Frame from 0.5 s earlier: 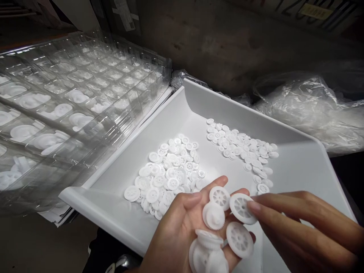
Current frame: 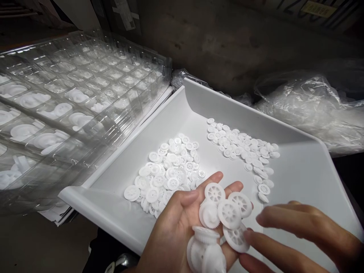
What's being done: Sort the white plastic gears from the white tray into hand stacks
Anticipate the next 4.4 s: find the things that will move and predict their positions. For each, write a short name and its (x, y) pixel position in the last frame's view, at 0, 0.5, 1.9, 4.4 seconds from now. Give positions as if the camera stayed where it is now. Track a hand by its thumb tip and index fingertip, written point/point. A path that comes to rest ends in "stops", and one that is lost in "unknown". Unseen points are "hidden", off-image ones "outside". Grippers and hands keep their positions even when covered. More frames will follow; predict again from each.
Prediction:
bunch of white plastic gears: (216, 226) (200, 208) (199, 204) (204, 211)
white spoked plastic gear: (237, 237) (251, 218) (227, 209) (229, 207)
left hand: (198, 182)/(219, 177) (188, 174)/(196, 163) (201, 200)/(194, 158) (204, 206)/(202, 161)

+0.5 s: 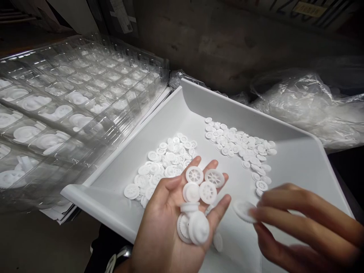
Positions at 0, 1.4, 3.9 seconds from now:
white spoked plastic gear: (245, 211) (222, 202) (224, 200)
left hand: (184, 170)/(193, 160) (197, 194)/(192, 156) (199, 199)/(198, 158)
right hand: (252, 220)/(245, 216) (230, 203)/(230, 210) unknown

